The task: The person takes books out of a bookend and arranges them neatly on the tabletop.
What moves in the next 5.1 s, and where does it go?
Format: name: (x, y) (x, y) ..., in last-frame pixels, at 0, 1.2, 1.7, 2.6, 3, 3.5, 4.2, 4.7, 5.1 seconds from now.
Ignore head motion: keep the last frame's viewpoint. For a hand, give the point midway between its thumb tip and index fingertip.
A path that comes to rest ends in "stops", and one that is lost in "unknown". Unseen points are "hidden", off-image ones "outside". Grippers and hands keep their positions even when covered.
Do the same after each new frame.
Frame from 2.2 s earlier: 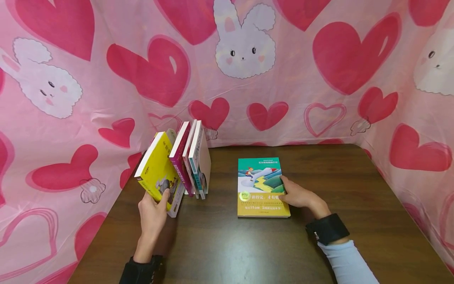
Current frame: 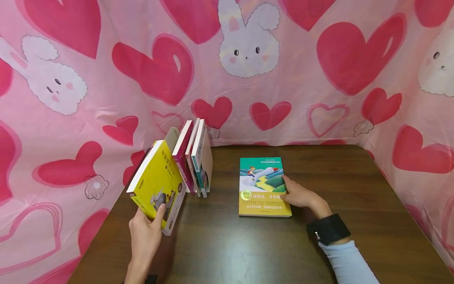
yellow book: (158, 186) (159, 196) (164, 197) (175, 198) (178, 198) (185, 194) (194, 188) (198, 183) (203, 180)
left hand: (158, 203) (160, 216) (164, 217) (173, 216) (176, 216) (181, 212) (190, 204) (193, 198) (197, 194)

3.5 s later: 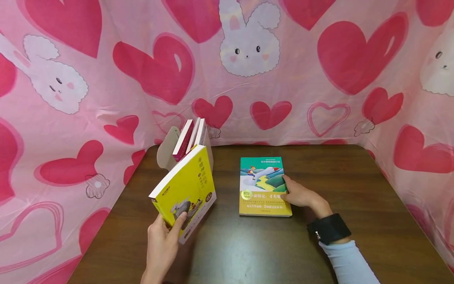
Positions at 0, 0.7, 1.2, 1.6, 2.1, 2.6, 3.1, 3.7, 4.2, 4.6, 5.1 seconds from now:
yellow book: (185, 193) (194, 187) (199, 182) (203, 179) (206, 177) (208, 176) (209, 174) (213, 176) (216, 176) (219, 176) (224, 173)
left hand: (182, 211) (190, 203) (193, 197) (197, 193) (200, 190) (201, 188) (202, 186) (203, 185) (200, 184) (204, 180) (207, 177)
right hand: (283, 188) (282, 188) (282, 188) (282, 187) (283, 188) (267, 173) (239, 172) (234, 175) (236, 179) (239, 178) (243, 176)

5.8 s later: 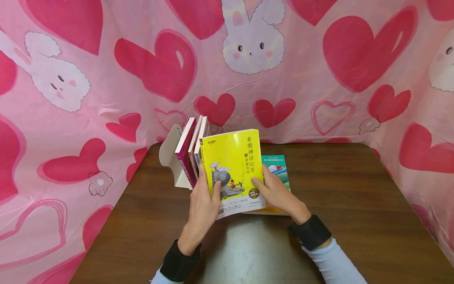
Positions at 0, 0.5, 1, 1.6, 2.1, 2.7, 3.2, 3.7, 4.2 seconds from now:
yellow book: (233, 172) (239, 173) (244, 172) (248, 173) (252, 173) (257, 173) (261, 174) (263, 175) (265, 177)
left hand: (213, 173) (219, 176) (223, 171) (227, 170) (231, 169) (236, 168) (239, 169) (242, 169) (244, 171)
right hand: (250, 176) (255, 174) (260, 173) (263, 176) (266, 176) (272, 177) (275, 178) stops

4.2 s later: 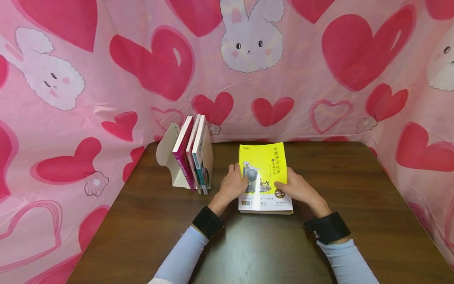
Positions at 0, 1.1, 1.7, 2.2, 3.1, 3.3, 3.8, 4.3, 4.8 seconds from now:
left hand: (243, 170) (245, 174) (245, 177) (246, 178) (246, 177) (246, 177) (246, 176) (246, 176) (242, 188)

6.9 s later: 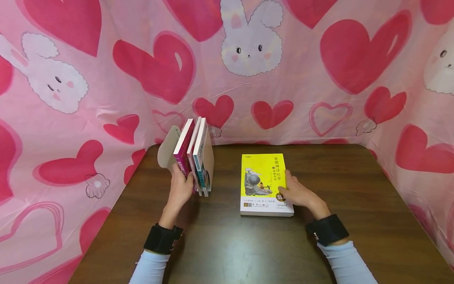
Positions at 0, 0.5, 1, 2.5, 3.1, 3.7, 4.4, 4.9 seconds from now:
magenta book: (184, 155) (185, 154) (184, 157) (184, 160) (182, 163) (180, 166) (178, 169) (176, 171)
left hand: (186, 167) (186, 164) (185, 167) (188, 169) (186, 172) (184, 175) (180, 179) (178, 182)

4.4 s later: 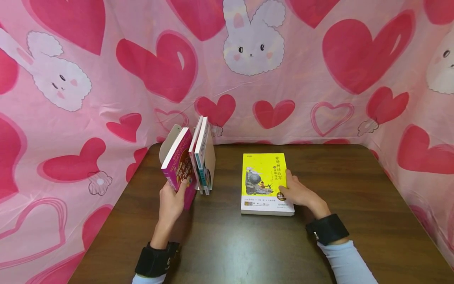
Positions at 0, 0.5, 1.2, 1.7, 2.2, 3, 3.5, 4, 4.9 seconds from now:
magenta book: (179, 167) (177, 169) (175, 173) (174, 176) (172, 180) (169, 187) (170, 193) (176, 193) (192, 188)
left hand: (181, 177) (179, 180) (176, 185) (175, 189) (172, 193) (170, 202) (171, 209) (176, 209) (188, 200)

